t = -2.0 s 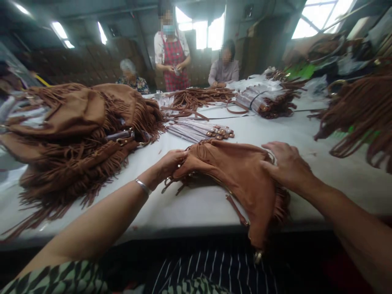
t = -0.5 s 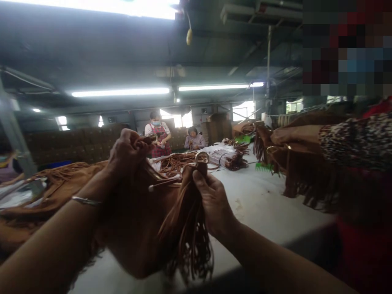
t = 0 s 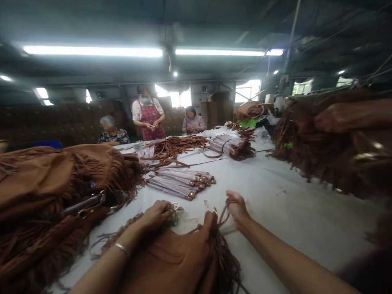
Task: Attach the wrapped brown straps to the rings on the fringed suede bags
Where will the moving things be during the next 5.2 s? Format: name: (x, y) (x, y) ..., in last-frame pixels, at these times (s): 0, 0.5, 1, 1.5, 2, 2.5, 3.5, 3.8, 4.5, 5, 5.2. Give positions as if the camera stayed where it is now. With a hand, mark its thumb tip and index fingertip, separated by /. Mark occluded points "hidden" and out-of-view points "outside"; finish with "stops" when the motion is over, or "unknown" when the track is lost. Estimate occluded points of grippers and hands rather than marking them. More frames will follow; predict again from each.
brown fringed suede bag: (175, 261) (155, 221) (140, 215) (133, 246) (133, 246) (133, 246) (158, 248) (157, 265) (150, 251) (148, 246) (148, 249)
plastic-wrapped brown strap: hidden hidden hidden (168, 174) (177, 207) (190, 223) (166, 189) (187, 211) (181, 214) (174, 215) (176, 217)
left hand: (174, 211)/(173, 213) (162, 198)/(164, 203) (150, 192)/(149, 192) (137, 185)/(142, 190) (159, 190)/(166, 195) (178, 206)/(185, 211) (164, 194)/(160, 199) (164, 205)/(162, 204) (162, 210)/(162, 200) (162, 209)/(161, 199) (163, 213)/(164, 203)
right hand: (224, 197)/(221, 194) (169, 181)/(169, 182) (169, 184)/(171, 184) (167, 169)/(170, 174) (184, 193)/(186, 194) (165, 194)/(161, 203) (158, 186)/(164, 194) (163, 193)/(166, 203) (165, 192)/(167, 199) (161, 198)/(161, 204) (162, 197)/(166, 206)

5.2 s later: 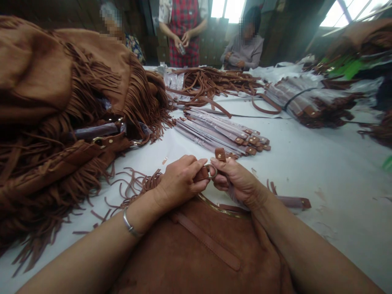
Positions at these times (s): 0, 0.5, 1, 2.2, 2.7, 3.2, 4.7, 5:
brown fringed suede bag: (199, 252) (205, 259) (205, 264) (209, 278) (205, 280) (202, 279) (194, 291) (196, 288)
plastic-wrapped brown strap: (235, 198) (240, 210) (236, 218) (238, 192) (229, 196) (223, 193) (218, 191) (220, 184)
left hand: (205, 177)/(208, 163) (206, 178)/(204, 171) (203, 180)/(207, 177) (216, 186)/(204, 180) (212, 189)/(206, 185) (212, 190)/(204, 183) (211, 197)/(207, 191) (210, 185)/(202, 181)
right hand: (211, 158)/(214, 172) (216, 158)/(214, 172) (214, 162)/(210, 178) (234, 190)/(239, 200) (228, 199)/(235, 206) (221, 194)/(236, 200) (213, 186)/(222, 190) (216, 179)/(222, 188)

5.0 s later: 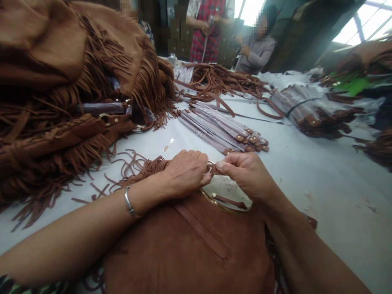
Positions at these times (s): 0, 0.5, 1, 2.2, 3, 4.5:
brown fringed suede bag: (190, 249) (188, 251) (190, 251) (191, 252) (190, 260) outside
plastic-wrapped brown strap: (219, 170) (217, 174) (218, 173) (216, 174) (221, 181) (286, 187)
left hand: (210, 172)/(202, 168) (206, 173)/(202, 170) (207, 174)/(202, 172) (206, 175)/(201, 170) (211, 189)/(206, 179) (289, 226)/(257, 232)
right hand: (217, 164)/(221, 174) (211, 167)/(218, 175) (213, 168)/(218, 172) (211, 168)/(217, 177) (213, 174)/(223, 177) (283, 156)/(285, 165)

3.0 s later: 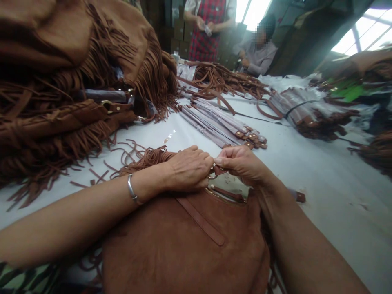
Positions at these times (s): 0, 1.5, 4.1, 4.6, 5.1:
brown fringed suede bag: (189, 239) (217, 293) hidden hidden hidden
plastic-wrapped brown strap: (220, 169) (284, 174) hidden hidden (271, 179)
left hand: (210, 178)/(206, 169) (286, 203)/(254, 216) unknown
right hand: (213, 161)/(222, 166) (281, 147)/(283, 154) unknown

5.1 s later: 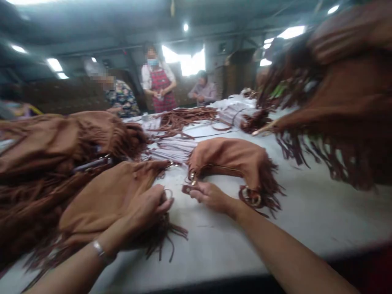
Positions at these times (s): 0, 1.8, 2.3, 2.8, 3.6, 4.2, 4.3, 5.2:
brown fringed suede bag: hidden hidden hidden hidden (96, 206) (101, 205) (100, 205) (105, 204)
plastic-wrapped brown strap: (190, 176) hidden hidden hidden (169, 180) (170, 182) (172, 181) (177, 182)

